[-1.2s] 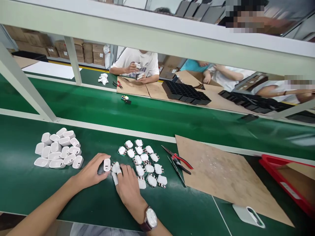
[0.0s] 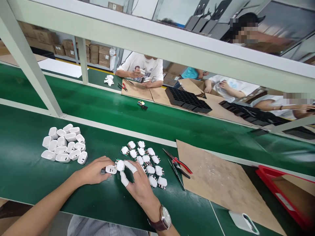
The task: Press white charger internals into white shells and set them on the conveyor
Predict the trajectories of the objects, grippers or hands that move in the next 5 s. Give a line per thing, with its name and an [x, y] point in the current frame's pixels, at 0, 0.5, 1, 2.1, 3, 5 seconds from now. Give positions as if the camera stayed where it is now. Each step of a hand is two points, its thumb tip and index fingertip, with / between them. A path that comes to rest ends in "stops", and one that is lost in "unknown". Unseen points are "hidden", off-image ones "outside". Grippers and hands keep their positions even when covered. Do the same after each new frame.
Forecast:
white charger shell: [111, 169] [110, 166] [110, 166] [111, 164] [109, 164] [151, 124]
white-capped charger circuit module: [120, 165] [115, 169] [114, 168] [113, 167] hidden hidden
white charger shell: [244, 222] [244, 222] [244, 222] [244, 222] [244, 222] [212, 193]
left hand: [109, 173]/[117, 165] [112, 167]/[111, 160] [113, 166]/[112, 161] [115, 168]/[112, 161] [114, 169]/[113, 162] [145, 151]/[142, 141]
right hand: [125, 171]/[123, 161] [120, 176]/[118, 168] [119, 174]/[115, 170] [119, 172]/[115, 170] [116, 172]/[113, 168] [217, 197]/[228, 190]

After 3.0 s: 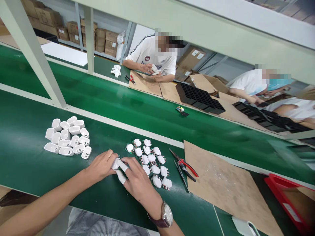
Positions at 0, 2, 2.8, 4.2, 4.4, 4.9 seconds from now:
white charger shell: [116, 164] [227, 141] stops
white charger shell: [245, 227] [240, 207] [153, 186] [143, 173] [142, 172] [126, 165]
left hand: [118, 166]/[117, 159] [153, 152]/[151, 140] [144, 181]/[151, 168] [143, 178]/[141, 162] [139, 175]/[141, 160] [127, 169]/[132, 158]
right hand: [121, 170]/[118, 167] [226, 203]/[239, 198] [156, 180]/[143, 171] [145, 169]/[132, 166] [146, 169]/[135, 164] [137, 174]/[130, 172]

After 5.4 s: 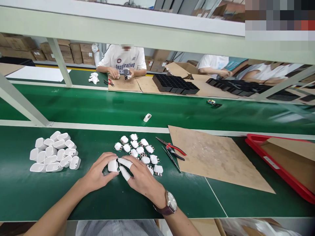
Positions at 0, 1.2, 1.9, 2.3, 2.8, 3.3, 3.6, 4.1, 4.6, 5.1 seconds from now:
white charger shell: [113, 166] [107, 167] [104, 167] [106, 168] [108, 169] [109, 170] [108, 169] [104, 166] [113, 172] [105, 171]
white-capped charger circuit module: hidden [108, 167] hidden hidden [108, 171] [109, 171] [107, 171] [104, 167] [113, 172] [103, 174]
metal tweezers: [172, 159] [123, 172] [119, 171] [116, 173] [120, 176] [118, 174] [118, 173] [163, 167] [174, 173] [174, 173]
left hand: [116, 171]/[118, 158] [116, 168]/[110, 153] [113, 167]/[106, 157] unknown
right hand: [124, 167]/[118, 161] [137, 179]/[128, 176] [126, 179]/[120, 171] [124, 186]/[119, 175] [128, 181]/[120, 174] [129, 182]/[120, 176] [127, 181]/[119, 171] [159, 169]/[154, 160] [127, 182]/[122, 165] [111, 183]/[110, 164]

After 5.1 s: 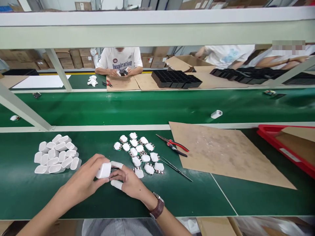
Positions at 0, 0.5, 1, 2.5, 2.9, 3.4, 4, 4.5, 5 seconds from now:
white charger shell: [103, 170] [84, 160] [90, 162] [105, 168] stops
white-capped charger circuit module: [103, 174] [93, 176] [110, 171] stops
left hand: [105, 175]/[110, 163] [89, 164]/[87, 147] [91, 167]/[87, 148] [103, 175]/[107, 158] stops
right hand: [110, 182]/[110, 163] [99, 184]/[95, 174] [114, 170]/[107, 162] [114, 175]/[107, 165] [115, 174]/[108, 166] [116, 174]/[108, 168] [116, 173]/[108, 168] [118, 173]/[107, 165] [119, 174]/[108, 166]

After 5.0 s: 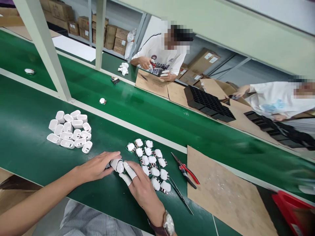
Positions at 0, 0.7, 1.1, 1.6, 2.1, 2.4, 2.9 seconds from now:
white-capped charger circuit module: [103, 101] [103, 101] [103, 101] [103, 101] [127, 116] [125, 137] [128, 139]
left hand: [112, 167]/[121, 154] [113, 168]/[121, 152] [113, 169]/[120, 152] [113, 165]/[119, 161] [111, 166]/[116, 165] [109, 165]/[114, 163] [113, 167]/[113, 164]
right hand: [128, 175]/[123, 164] [131, 173]/[122, 168] [125, 171]/[119, 167] [132, 133]/[132, 124] [125, 119]/[123, 114] [125, 143]/[122, 139] [119, 178]/[123, 158]

